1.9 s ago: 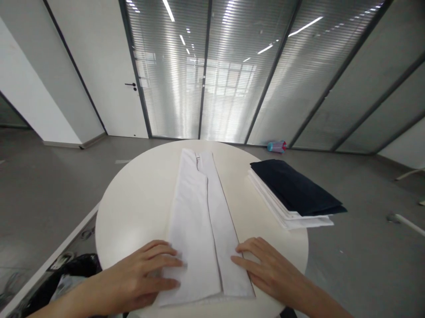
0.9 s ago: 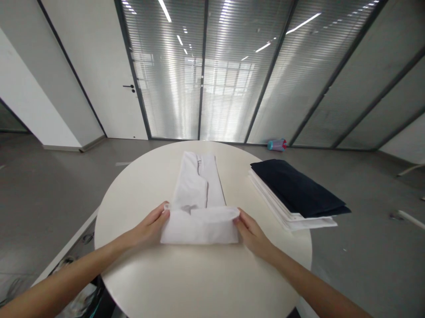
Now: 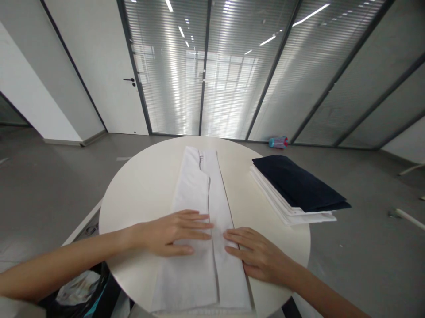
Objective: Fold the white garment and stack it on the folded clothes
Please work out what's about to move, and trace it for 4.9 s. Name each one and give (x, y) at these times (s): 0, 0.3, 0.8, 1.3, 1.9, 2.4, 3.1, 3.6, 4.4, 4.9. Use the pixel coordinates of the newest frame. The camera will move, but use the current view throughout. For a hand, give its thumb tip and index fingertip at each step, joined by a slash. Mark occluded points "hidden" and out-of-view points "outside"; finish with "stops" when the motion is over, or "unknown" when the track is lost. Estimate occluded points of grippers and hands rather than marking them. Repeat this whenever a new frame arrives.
white shirt: (201, 225) (202, 219) (200, 227) (200, 222) (201, 190) (200, 191) (201, 191) (201, 194) (201, 192) (201, 199)
left hand: (193, 257)/(217, 242) (209, 255)/(227, 228) outside/(186, 258) (158, 266)/(182, 260) (183, 196)/(176, 183) (185, 195)/(186, 184) (198, 201)/(199, 186) (192, 154)/(190, 150) (194, 142)/(192, 141) (187, 178)/(189, 176)
right hand: (242, 259)/(224, 251) (242, 258)/(226, 253) (239, 246)/(224, 245) (237, 237)/(231, 242) (223, 201)/(225, 204) (217, 198)/(217, 186) (207, 202)/(208, 190) (219, 159)/(218, 155) (213, 148)/(216, 146) (217, 181)/(216, 178)

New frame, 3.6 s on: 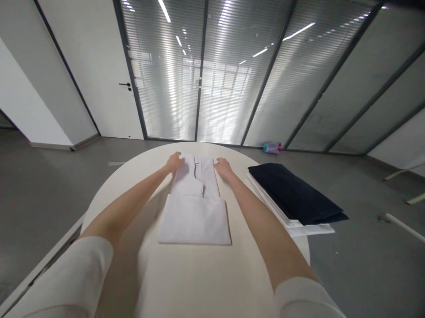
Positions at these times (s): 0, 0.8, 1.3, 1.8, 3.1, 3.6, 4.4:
white shirt: (196, 203) (195, 201) (195, 209) (195, 207) (193, 209) (196, 203) (198, 189)
left hand: (186, 161)/(184, 156) (188, 149)/(186, 147) (180, 188)/(183, 185) (185, 171)/(188, 170) (164, 222)/(170, 220) (166, 223)/(175, 216) (177, 191)/(178, 193)
right hand: (214, 166)/(214, 162) (209, 155)/(211, 153) (212, 190)/(211, 186) (203, 175)/(202, 172) (223, 238)/(218, 231) (220, 233)/(217, 224) (219, 191)/(218, 196)

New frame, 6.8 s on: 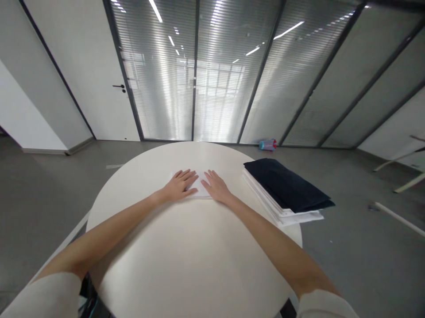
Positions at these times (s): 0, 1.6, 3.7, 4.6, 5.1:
white shirt: (198, 186) (288, 183) (235, 151) stops
navy garment: (287, 184) (287, 184) (237, 167) stops
stack of folded white clothes: (283, 216) (283, 216) (238, 178) stops
left hand: (195, 192)/(199, 178) (288, 179)/(293, 173) (217, 144)/(217, 145) (183, 236)/(197, 209) unknown
right hand: (202, 181)/(205, 173) (295, 177)/(293, 169) (258, 153)/(251, 156) unknown

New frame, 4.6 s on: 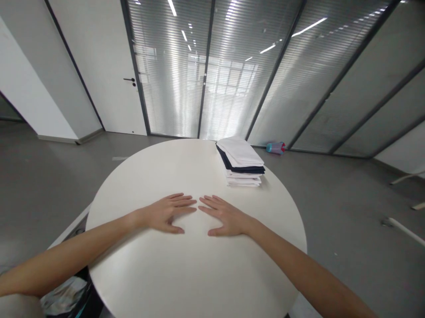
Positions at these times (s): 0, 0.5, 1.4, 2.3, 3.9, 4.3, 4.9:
white shirt: (240, 152) (240, 152) (240, 152) hidden (168, 113) (182, 138) (213, 193)
navy garment: (242, 169) (242, 169) (242, 169) hidden (142, 153) stops
stack of folded white clothes: (243, 179) (243, 179) (243, 179) hidden (138, 176) stops

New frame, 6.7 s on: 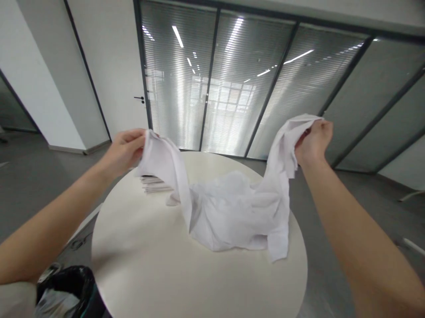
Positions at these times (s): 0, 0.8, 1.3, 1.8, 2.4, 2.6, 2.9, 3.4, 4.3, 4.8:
white shirt: (229, 212) (208, 217) (206, 241) stops
navy garment: hidden (161, 161) (174, 132) (212, 173) (209, 207) (203, 196) (207, 201) (205, 205) (207, 213) (209, 162)
left hand: (154, 138)/(157, 142) (160, 174)/(163, 166) (166, 109)/(169, 116) unknown
right hand: (310, 114)/(300, 120) (203, 199)/(202, 190) (197, 174)/(203, 157) (241, 161)/(238, 160) (229, 196)/(223, 192) (243, 174)/(239, 174) (224, 184)/(220, 178) (203, 197)/(202, 193) (207, 189)/(206, 183) (218, 133)/(214, 133)

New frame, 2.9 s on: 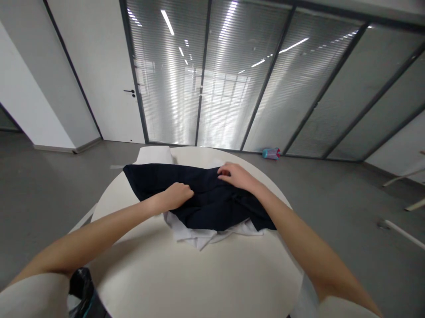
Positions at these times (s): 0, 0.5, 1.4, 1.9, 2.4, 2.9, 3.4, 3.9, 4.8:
navy garment: (206, 196) (204, 201) (207, 209) (208, 156) (216, 158) (218, 187) (225, 181) stops
second white garment: (154, 156) (154, 156) (154, 156) (154, 156) (154, 156) (155, 160) (156, 159) (188, 173) (211, 213)
left hand: (187, 193)/(189, 197) (189, 197)/(189, 197) (185, 192)/(186, 191) (209, 188)/(197, 145) (211, 143)/(215, 148) (158, 172)/(160, 166) (158, 136)/(157, 138) (185, 142)/(189, 124) (191, 231)/(199, 231)
right hand: (222, 178)/(218, 172) (201, 192)/(200, 188) (205, 184)/(204, 178) (216, 125)/(212, 125) (219, 165)/(218, 140) (214, 171)/(217, 164) (178, 169)/(183, 157) (209, 151)/(205, 141) (226, 207)/(228, 218)

